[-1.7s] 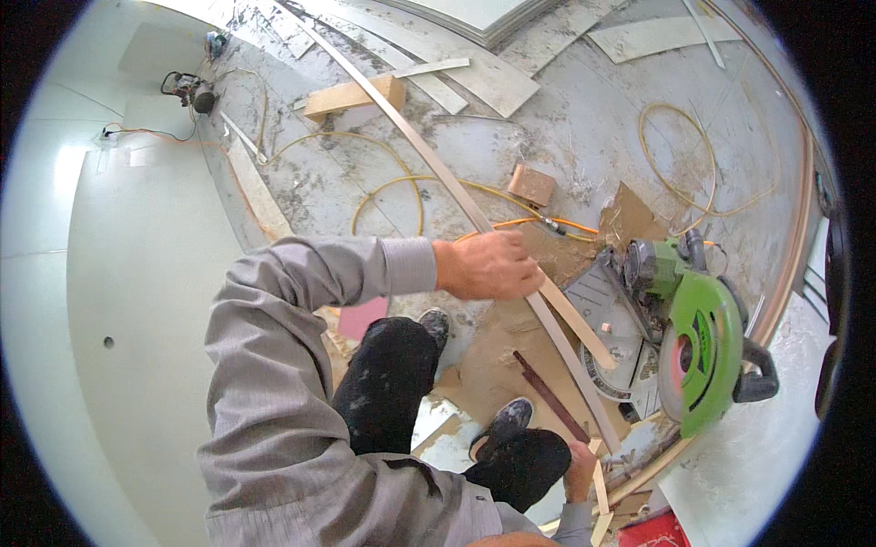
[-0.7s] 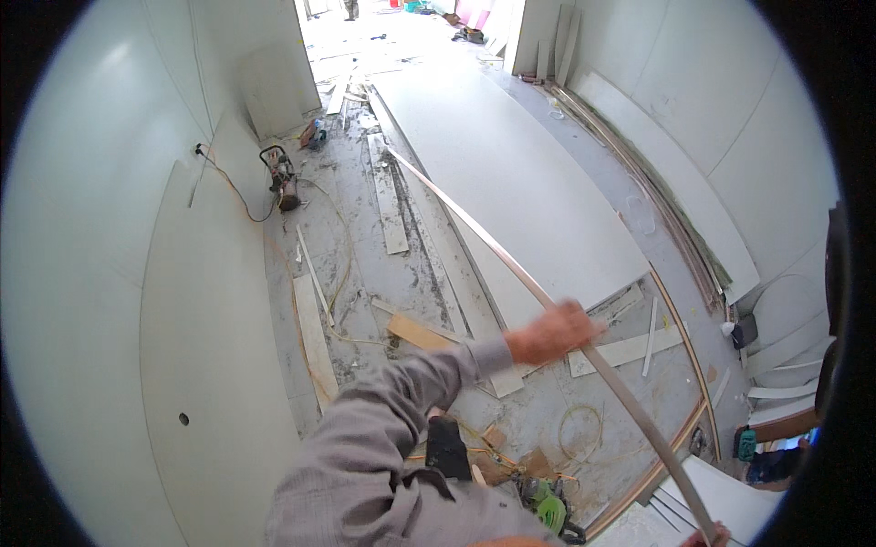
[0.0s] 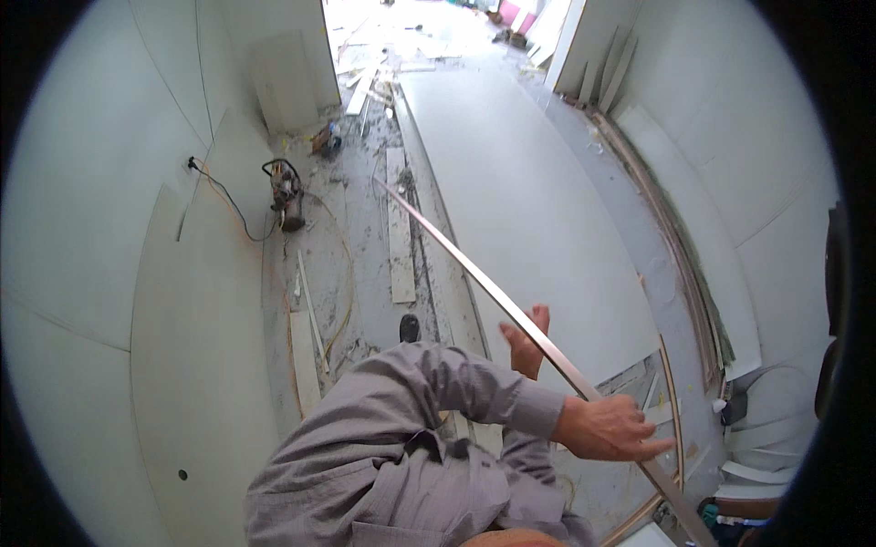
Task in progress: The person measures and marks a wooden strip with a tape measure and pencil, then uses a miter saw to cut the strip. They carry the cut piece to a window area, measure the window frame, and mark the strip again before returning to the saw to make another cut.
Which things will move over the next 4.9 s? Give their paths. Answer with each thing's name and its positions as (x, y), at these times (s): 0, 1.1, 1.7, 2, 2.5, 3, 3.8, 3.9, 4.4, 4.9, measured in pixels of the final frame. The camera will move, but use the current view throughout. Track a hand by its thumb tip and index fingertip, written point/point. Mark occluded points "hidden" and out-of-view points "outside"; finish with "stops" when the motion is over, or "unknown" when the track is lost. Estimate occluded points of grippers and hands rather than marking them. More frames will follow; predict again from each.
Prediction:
long rose-gold metal trim strip: (558, 360) (472, 75) (438, 25) (427, 17) (415, 7) (399, 0) outside outside outside outside
left hand: (629, 453)/(663, 434) (308, 191)/(305, 184) (309, 100)/(305, 102) (316, 74)/(313, 77) (346, 62)/(343, 66) (381, 8)/(382, 14) outside outside outside outside
right hand: (510, 328)/(531, 307) (537, 83)/(532, 82) (478, 16)/(474, 16) (456, 9)/(454, 9) outside outside outside outside outside outside

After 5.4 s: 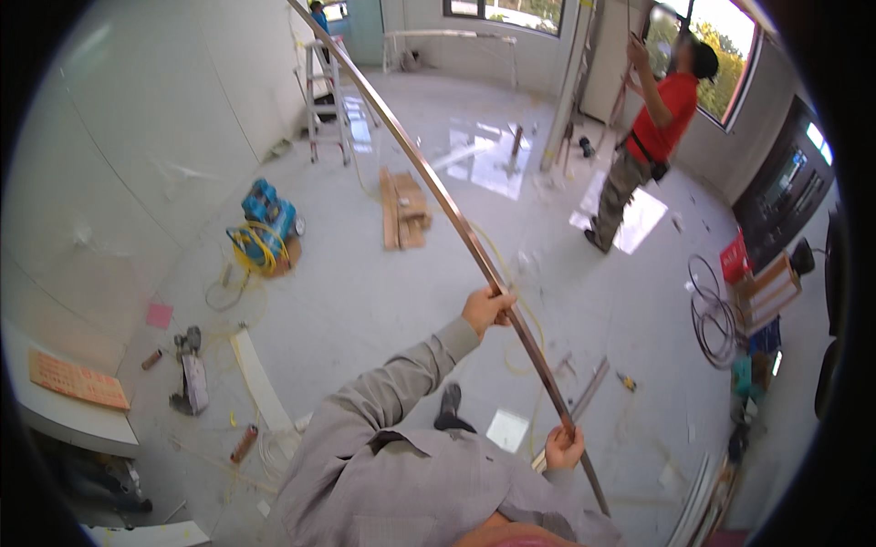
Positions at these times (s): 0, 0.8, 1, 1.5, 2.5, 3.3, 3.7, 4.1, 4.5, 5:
long rose-gold metal trim strip: (486, 267) (470, 149) (456, 126) (428, 80) (418, 60) (444, 29) (462, 28) (471, 26) (478, 28) (484, 30)
left hand: (511, 298)/(511, 298) (459, 121)/(459, 123) (444, 103)/(444, 104) (401, 67)/(400, 67) (371, 40)/(372, 41) (401, 26)/(401, 26) (408, 22)/(410, 24) (424, 20)/(426, 22) (432, 21)/(435, 23) (439, 22)/(441, 24)
right hand: (581, 432)/(577, 430) (541, 255)/(534, 250) (532, 236)/(526, 231) (485, 110)/(483, 110) (441, 55)/(439, 55) (484, 34)/(483, 35) (487, 28)/(487, 29) (497, 28)/(497, 29) (506, 32)/(507, 33) (512, 34)/(512, 35)

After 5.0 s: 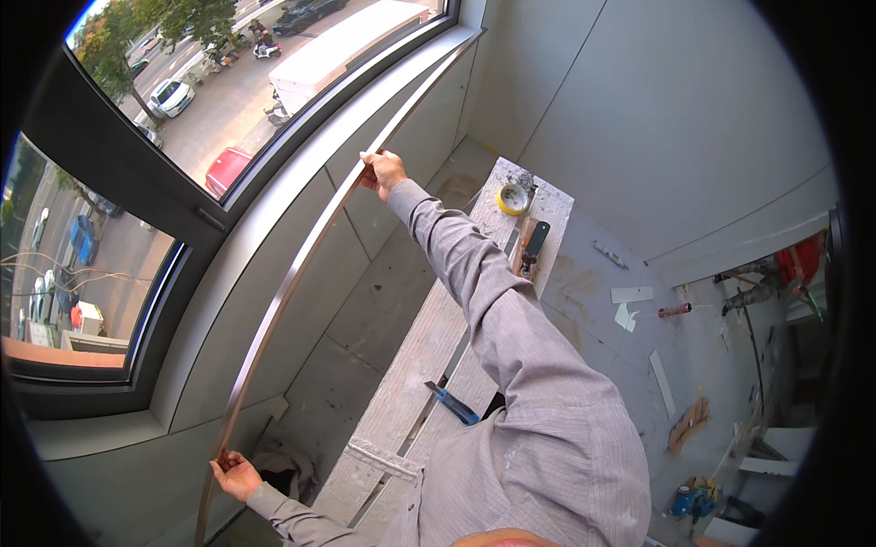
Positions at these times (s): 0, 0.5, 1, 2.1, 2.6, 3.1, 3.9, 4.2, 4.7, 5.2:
long rose-gold metal trim strip: (294, 269) (288, 264) (273, 270) (255, 329) (262, 335) (417, 390) (404, 416) (410, 418) (435, 401) (435, 401)
left hand: (207, 461)/(213, 453) (199, 452)/(204, 443) (189, 440)/(196, 432) (205, 419)/(207, 418) (217, 430)/(219, 428) (328, 531)/(330, 527) (340, 509)/(343, 507) (344, 499)/(348, 496) (383, 505)/(392, 505) (546, 515)/(541, 503)
right hand: (362, 153)/(364, 155) (358, 148)/(359, 150) (353, 145)/(355, 148) (377, 130)/(377, 136) (377, 128)/(378, 135) (482, 241)/(482, 238) (459, 285)/(462, 284) (470, 303)/(474, 300) (520, 455)/(527, 438) (552, 484)/(553, 479)

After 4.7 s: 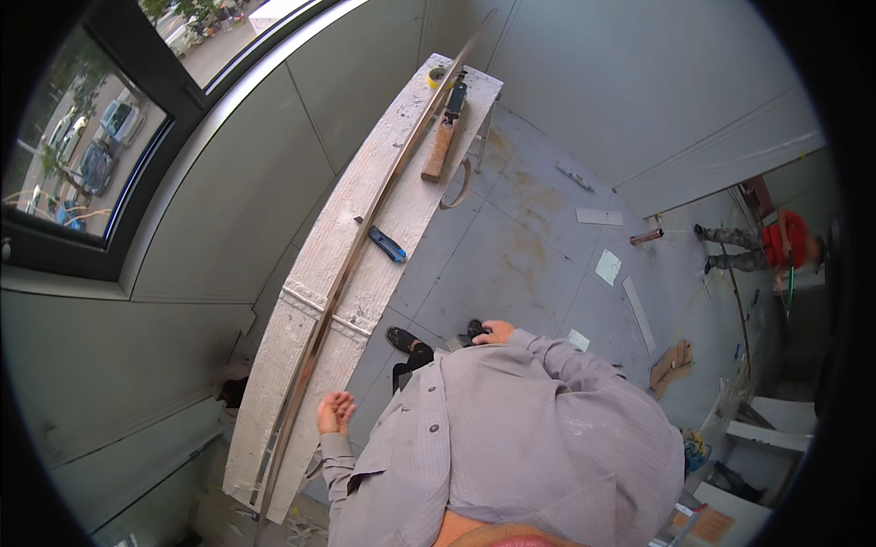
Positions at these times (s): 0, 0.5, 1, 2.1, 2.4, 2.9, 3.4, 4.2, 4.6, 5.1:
left hand: (324, 391)/(335, 394) (487, 374)/(484, 369) (636, 341)/(624, 338) (688, 273)/(681, 273) (654, 266)/(647, 263) (724, 283)/(720, 282) (730, 281)/(727, 279) (757, 293)/(756, 292) (752, 297)/(749, 296) (758, 301)/(756, 301)
right hand: (469, 340)/(478, 327) (514, 387)/(516, 385) (583, 381)/(572, 378) (727, 352)/(721, 348) (734, 355)/(730, 357) (744, 351)/(740, 354) (773, 325)/(771, 324) (801, 340)/(799, 340) (785, 337)/(784, 338) (774, 339)/(772, 341)

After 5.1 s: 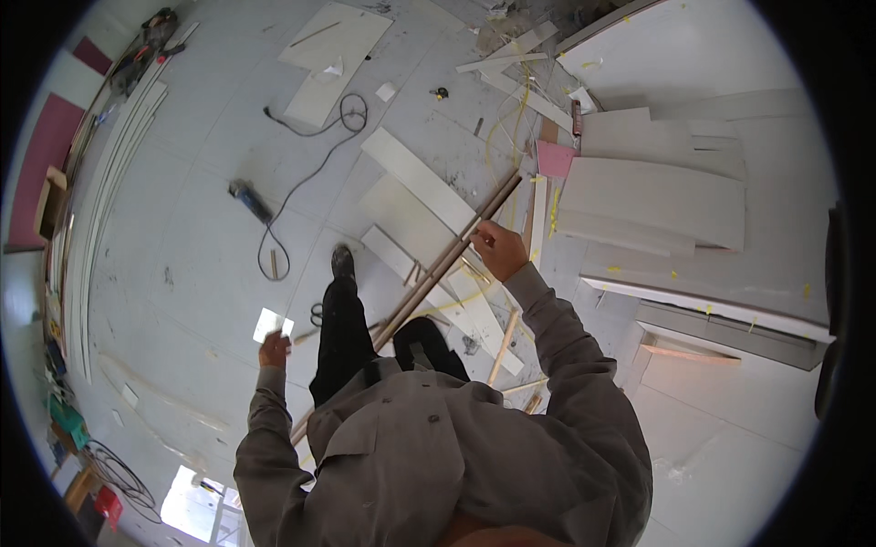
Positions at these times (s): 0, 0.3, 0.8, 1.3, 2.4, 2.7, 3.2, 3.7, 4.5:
yellow and black tape measure: (439, 93) (439, 93) (439, 93) (423, 134) (418, 437) (404, 487) (490, 537) outside (496, 543)
left hand: (284, 337)/(284, 330) (311, 266)/(304, 262) (449, 265)/(408, 281) (456, 246)/(419, 259) (400, 406)/(389, 411) (386, 463)/(380, 468) (464, 496)/(459, 489) (481, 530)/(479, 524) (490, 529)/(489, 527)
right hand: (475, 240)/(479, 234) (490, 150)/(493, 147) (439, 105)/(445, 100) (429, 140)/(431, 143) (388, 405)/(391, 399) (376, 460)/(378, 451) outside outside unknown

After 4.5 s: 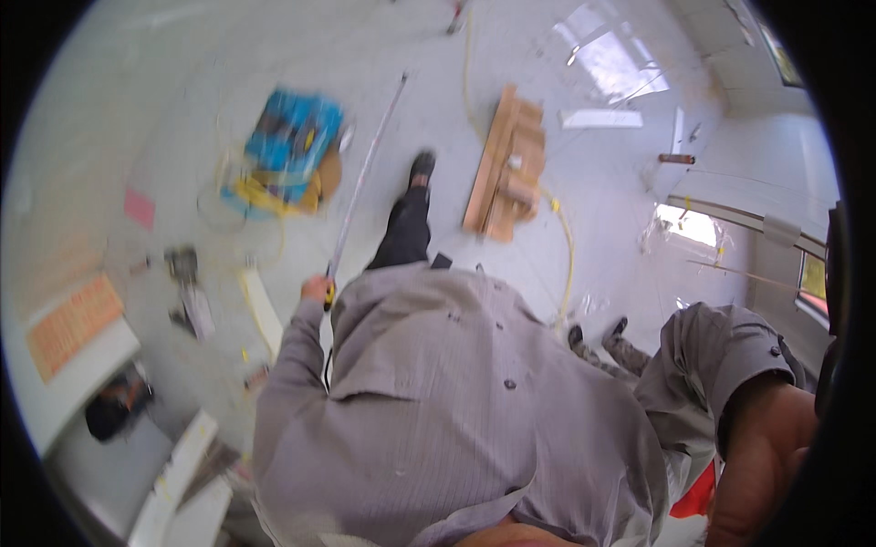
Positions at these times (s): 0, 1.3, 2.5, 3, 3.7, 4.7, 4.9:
yellow and black tape measure: (328, 291) outside hidden hidden hidden hidden hidden
red pencil: hidden (668, 5) (752, 30) hidden (752, 33) (762, 68) (761, 64)
left hand: (331, 279)/(331, 285) outside unknown

